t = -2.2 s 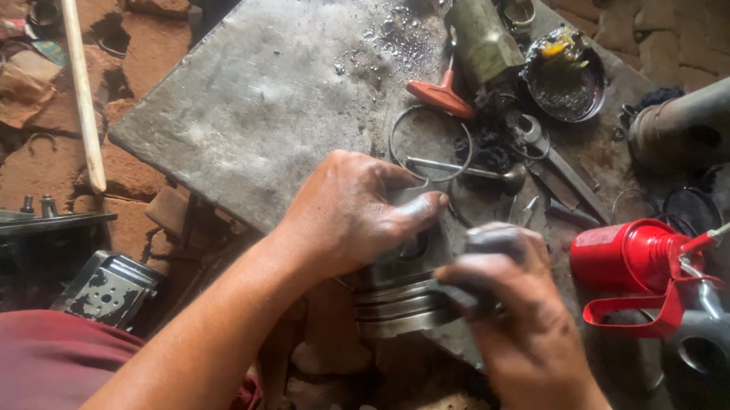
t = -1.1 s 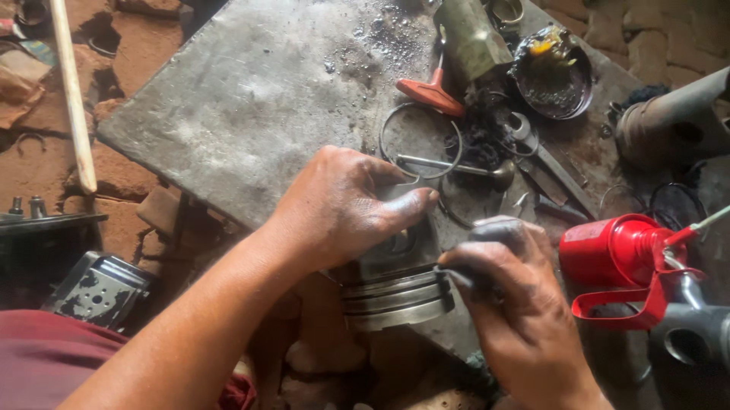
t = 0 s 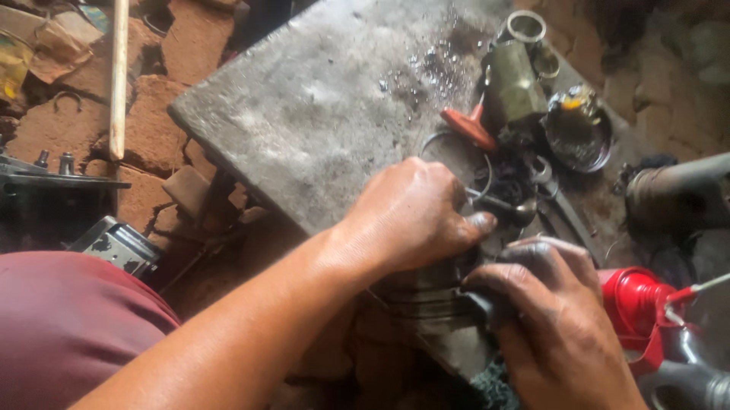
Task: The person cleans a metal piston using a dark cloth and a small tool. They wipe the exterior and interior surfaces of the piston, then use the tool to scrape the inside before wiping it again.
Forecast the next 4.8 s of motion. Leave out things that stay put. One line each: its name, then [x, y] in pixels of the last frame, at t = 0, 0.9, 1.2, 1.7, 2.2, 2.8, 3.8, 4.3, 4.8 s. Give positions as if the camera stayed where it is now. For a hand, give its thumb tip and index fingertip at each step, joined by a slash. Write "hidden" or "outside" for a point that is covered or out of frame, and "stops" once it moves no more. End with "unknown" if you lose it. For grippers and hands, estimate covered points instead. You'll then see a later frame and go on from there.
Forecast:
grooved metal piston: [431, 273] [430, 272] [435, 269] [433, 265] [429, 268] [436, 264] [441, 263] [437, 262] [435, 256]
small folded gray sandpaper: [486, 303] [476, 297] [576, 283] [547, 281] [492, 295] [501, 284] [509, 276] [488, 286] [504, 271]
left hand: [487, 223]/[451, 217] [488, 221]/[450, 214] [492, 229]/[436, 226] [473, 208]/[441, 209] [479, 208]/[422, 221] [473, 171]/[437, 188] [468, 169]/[448, 184] [469, 168]/[446, 177] [476, 164]/[445, 187]
right hand: [495, 311]/[472, 273] [490, 316]/[463, 279] [559, 292]/[556, 271] [546, 287]/[550, 259] [493, 306]/[490, 275] [485, 276]/[495, 262] [488, 269]/[499, 255] [473, 290]/[483, 274] [490, 269]/[496, 258]

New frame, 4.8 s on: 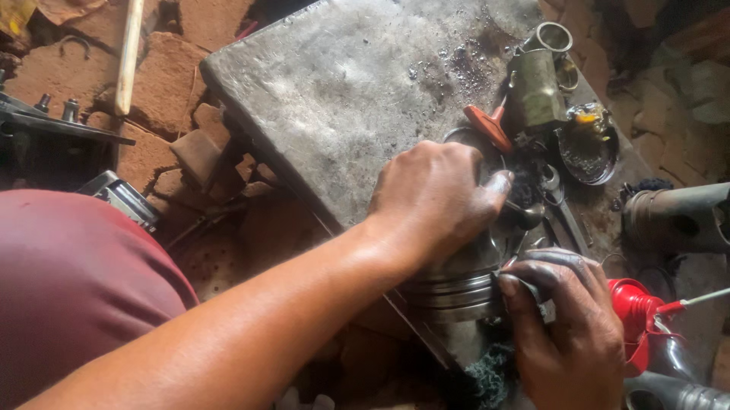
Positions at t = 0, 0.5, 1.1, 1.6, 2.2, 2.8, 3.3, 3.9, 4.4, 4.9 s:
grooved metal piston: [449, 260] [450, 259] [450, 259] [451, 256] [465, 243] [467, 249] [457, 250] [454, 250] [454, 252] [449, 256]
small folded gray sandpaper: [520, 282] [508, 289] [489, 284] [510, 281] [537, 264] [515, 275] [533, 272] [522, 282] [523, 271] [485, 283]
left hand: [506, 175]/[469, 194] [497, 184]/[471, 185] [495, 181]/[472, 186] [498, 180]/[472, 187] [500, 208]/[468, 199] [498, 209]/[460, 213] [497, 207]/[467, 204] [496, 208]/[451, 180] [493, 203]/[452, 196] [494, 202]/[452, 210]
right hand: [505, 279]/[514, 269] [494, 289]/[501, 272] [473, 296]/[480, 276] [495, 274]/[506, 258] [521, 265]/[523, 253] [504, 287]/[515, 275] [514, 268]/[523, 255] [499, 280]/[513, 266] [503, 270]/[510, 256] [471, 296]/[479, 277]

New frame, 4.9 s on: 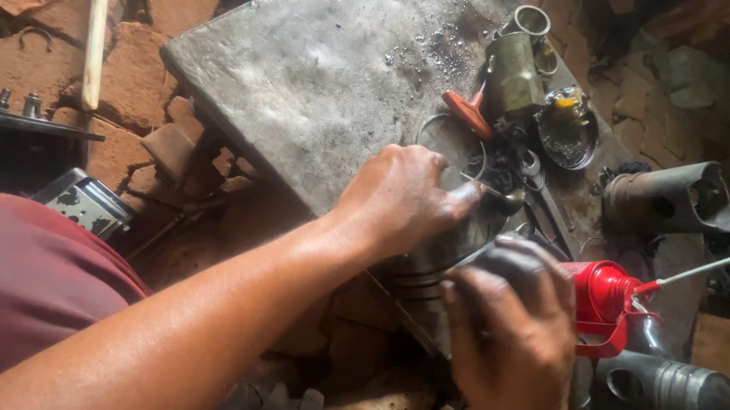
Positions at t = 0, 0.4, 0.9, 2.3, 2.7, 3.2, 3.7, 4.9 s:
small folded gray sandpaper: [470, 273] [505, 254] [489, 267] [503, 281] [452, 308] [491, 266] [487, 259] [492, 266]
left hand: [479, 188]/[437, 197] [490, 200]/[450, 199] [484, 197]/[442, 191] [489, 197]/[443, 174] [486, 196]/[444, 194] [488, 199]/[438, 193] [482, 192]/[440, 188] [492, 195]/[437, 172]
right hand: [455, 287]/[464, 267] [491, 258]/[495, 244] [475, 265]/[487, 251] [485, 280]/[496, 270] [445, 323]/[447, 298] [410, 309]/[498, 258] [390, 309]/[498, 248] [385, 292]/[511, 255]

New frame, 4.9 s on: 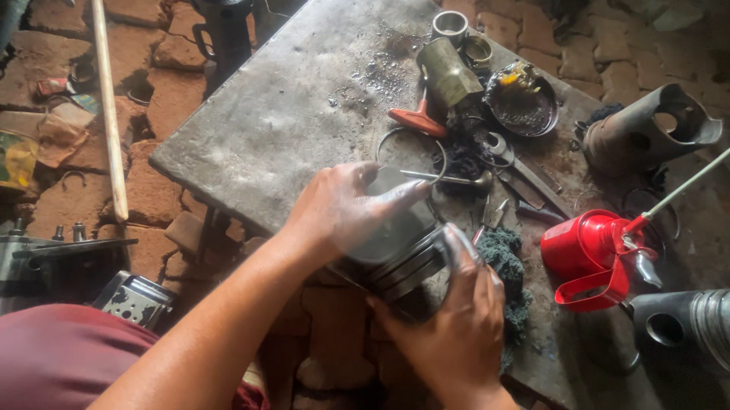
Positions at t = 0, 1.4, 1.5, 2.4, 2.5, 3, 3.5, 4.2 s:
small folded gray sandpaper: [449, 245] [442, 243] [414, 261] [439, 244] [431, 243] [433, 243] [444, 236] [430, 237]
left hand: [421, 189]/[385, 186] [412, 184]/[378, 185] [413, 185]/[385, 180] [418, 182]/[380, 161] [407, 172]/[381, 166] [410, 168]/[383, 159] [414, 171]/[385, 159] [417, 180]/[397, 181]
right hand: [374, 298]/[456, 230] [370, 299]/[451, 226] [376, 296]/[429, 235] [373, 296]/[456, 223] [377, 292]/[448, 222] [375, 290]/[452, 224] [382, 293]/[463, 219] [380, 298]/[452, 213]

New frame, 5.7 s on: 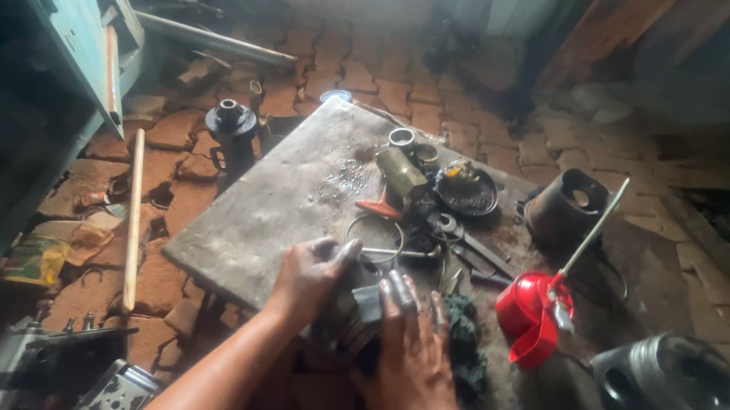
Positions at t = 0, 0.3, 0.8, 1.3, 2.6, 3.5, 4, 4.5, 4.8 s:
small folded gray sandpaper: [368, 303] [370, 306] [374, 291] [368, 294] [368, 298] [356, 307] [347, 341] [353, 320] [398, 294]
right hand: [350, 368]/[389, 282] [348, 360]/[396, 281] [358, 363]/[399, 276] [346, 357]/[386, 277] [349, 355]/[390, 277] [345, 351]/[387, 283] [367, 349]/[369, 309] [364, 344]/[375, 294] [393, 309]/[402, 293]

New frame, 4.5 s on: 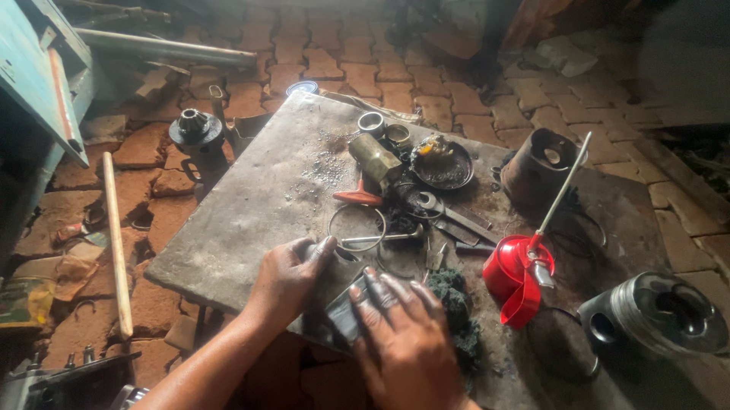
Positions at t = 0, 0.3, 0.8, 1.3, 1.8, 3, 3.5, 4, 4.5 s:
grooved metal piston: [336, 296] [338, 295] [330, 302] [336, 306] [329, 302] [328, 283] [326, 289] [314, 288] [326, 294]
small folded gray sandpaper: [346, 313] [387, 279] [375, 303] [440, 297] [449, 295] [414, 324] hidden hidden hidden
dark green cloth: [454, 307] [454, 307] [454, 307] [454, 307] hidden [450, 270] [342, 264] [346, 289] [353, 262]
left hand: [331, 243]/[330, 260] [328, 246]/[327, 262] [325, 255]/[317, 257] [336, 262]/[320, 271] [328, 264]/[325, 272] [321, 245]/[319, 266] [322, 246]/[314, 262] [319, 245]/[318, 263] [316, 246]/[311, 261]
right hand: [357, 335]/[360, 285] [382, 296]/[391, 278] [365, 338]/[387, 289] [458, 315]/[449, 296] [453, 283]/[467, 267] [481, 260]/[479, 264] [355, 285]/[365, 254] [337, 340]/[348, 323] [367, 261]/[367, 253]

